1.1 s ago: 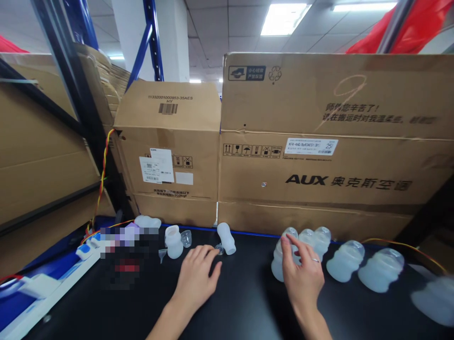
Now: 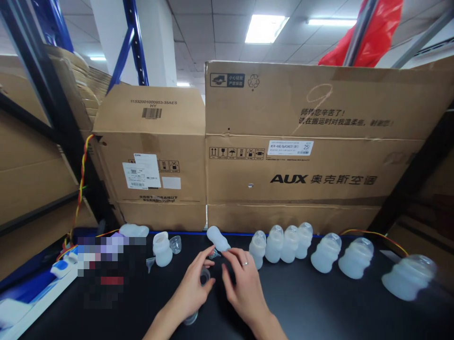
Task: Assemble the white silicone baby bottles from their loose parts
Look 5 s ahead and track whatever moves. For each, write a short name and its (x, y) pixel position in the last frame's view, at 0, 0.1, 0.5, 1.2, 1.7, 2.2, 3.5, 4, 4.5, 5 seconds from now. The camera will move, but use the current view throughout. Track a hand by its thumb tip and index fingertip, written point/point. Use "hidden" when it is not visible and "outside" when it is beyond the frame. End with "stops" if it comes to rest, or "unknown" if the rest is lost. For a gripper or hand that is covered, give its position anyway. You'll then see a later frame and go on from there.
translucent screw ring: (205, 276) (208, 280) (199, 274) (213, 266) (221, 274) (225, 279) (226, 273) (228, 275) (241, 257) (239, 263)
clear silicone nipple: (214, 253) (214, 253) (214, 253) (222, 256) (229, 268) (226, 274) (227, 263) (230, 267) (240, 249) (241, 248)
left hand: (209, 280)/(215, 249) (212, 283)/(217, 249) (203, 277)/(209, 255) (213, 275)/(220, 258) (223, 287)/(216, 286) (228, 291)/(214, 276) (234, 283)/(229, 266) (234, 285)/(231, 266) (213, 268)/(223, 245) (218, 255)/(220, 238)
right hand: (229, 268)/(222, 253) (225, 270)/(218, 252) (219, 265)/(213, 255) (228, 261)/(227, 262) (235, 268)/(228, 277) (241, 265)/(221, 284) (233, 283)/(220, 272) (230, 287)/(216, 277) (240, 260)/(241, 253) (239, 265)/(240, 254)

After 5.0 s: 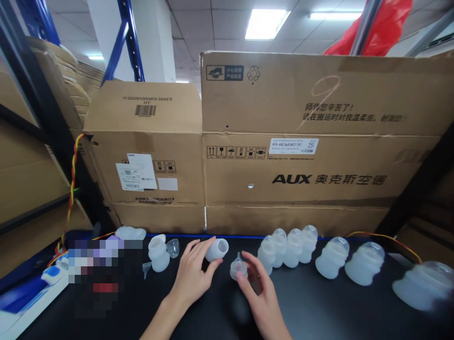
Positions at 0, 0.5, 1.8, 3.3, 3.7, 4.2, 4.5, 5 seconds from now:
white bottle body: (216, 250) (237, 292) (234, 291) (231, 280) (238, 290) (237, 291) (239, 289) (243, 290)
translucent screw ring: (238, 270) (238, 278) (236, 278) (232, 269) (239, 280) (239, 280) (241, 280) (243, 275)
clear silicone nipple: (239, 260) (240, 271) (238, 273) (232, 264) (239, 274) (239, 276) (241, 276) (242, 270)
left hand: (217, 260)/(219, 241) (233, 298)/(237, 270) (242, 314)/(240, 280) (235, 293)/(233, 272) (239, 310)/(237, 278) (240, 312)/(240, 282) (245, 312)/(243, 281) (237, 319)/(233, 271)
right hand: (238, 273)/(240, 259) (243, 283)/(234, 264) (239, 286)/(236, 266) (237, 286)/(244, 265) (239, 290)/(252, 257) (237, 289)/(247, 259) (236, 284)/(258, 250) (240, 286)/(240, 262)

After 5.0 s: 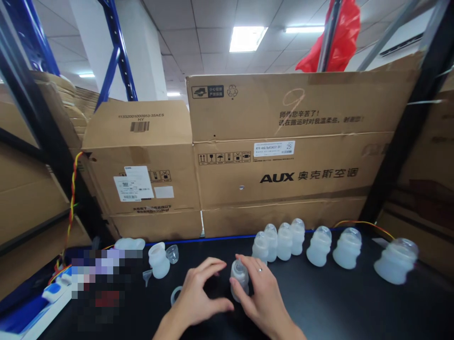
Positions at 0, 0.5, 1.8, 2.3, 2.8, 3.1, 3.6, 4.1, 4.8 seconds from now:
white bottle body: (239, 283) (233, 285) (231, 287) (228, 293) (221, 286) (228, 271) (234, 252) stops
white bottle body: (159, 262) (159, 262) (159, 262) (159, 262) (159, 262) (159, 262) (162, 256) (197, 260) (197, 260)
translucent screw ring: (238, 270) (232, 273) (217, 284) (213, 287) (221, 277) (228, 261) (236, 243) stops
clear silicone nipple: (238, 265) (231, 268) (210, 283) hidden hidden hidden hidden hidden hidden
clear dome cap: (172, 254) (172, 254) (206, 282) (205, 284) (221, 271) (228, 255) (235, 237) stops
left hand: (235, 311)/(230, 268) (194, 265)/(197, 250) (220, 283)/(218, 275) (221, 281)/(215, 286) (233, 295)/(224, 267) (225, 293)/(216, 255) (170, 250)/(155, 240) (182, 258)/(177, 241) (162, 275)/(161, 275)
right hand: (236, 280)/(235, 258) (230, 298)/(228, 265) (240, 300)/(223, 270) (225, 312)/(225, 279) unknown

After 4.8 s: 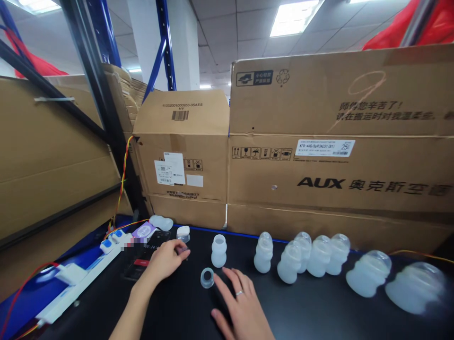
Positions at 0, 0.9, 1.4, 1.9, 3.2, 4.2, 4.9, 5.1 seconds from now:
white bottle body: (219, 251) (219, 251) (219, 251) (219, 251) (222, 260) (224, 274) (229, 273) (235, 259)
translucent screw ring: (207, 278) hidden hidden (241, 286) (256, 264) (242, 276) (246, 284) (246, 278)
clear silicone nipple: (180, 248) hidden hidden (246, 288) (263, 269) (249, 278) (250, 274) (250, 273)

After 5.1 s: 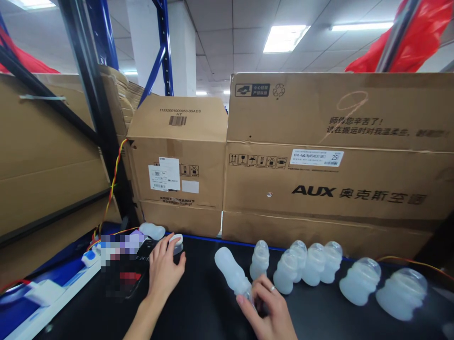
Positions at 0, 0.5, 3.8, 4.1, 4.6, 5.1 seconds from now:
capped white baby bottle: (286, 272) (286, 272) (280, 268) (271, 262) hidden hidden
capped white baby bottle: (297, 259) (297, 259) (297, 259) (285, 241) hidden hidden
capped white baby bottle: (314, 263) (314, 263) (314, 263) (300, 236) hidden hidden
white bottle body: (231, 270) (242, 303) hidden (239, 269) hidden hidden
translucent screw ring: (245, 291) (247, 287) hidden (240, 256) hidden hidden
clear dome cap: (177, 248) (206, 249) hidden (240, 250) hidden hidden
left hand: (182, 252)/(183, 241) (202, 252)/(206, 246) unknown
right hand: (241, 295)/(255, 313) (246, 295)/(256, 296) (320, 259)/(310, 245) (305, 259)/(302, 246) (296, 258)/(287, 242) (326, 252)/(328, 246)

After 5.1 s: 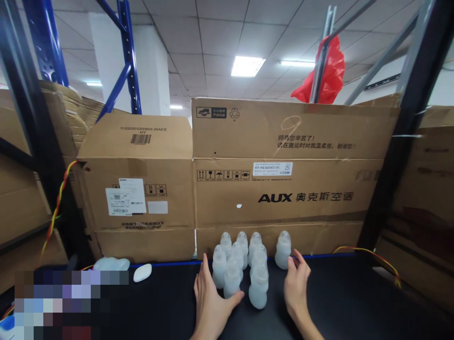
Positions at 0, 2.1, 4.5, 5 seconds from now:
right hand: (291, 257)/(294, 249) (240, 240)/(238, 244) unknown

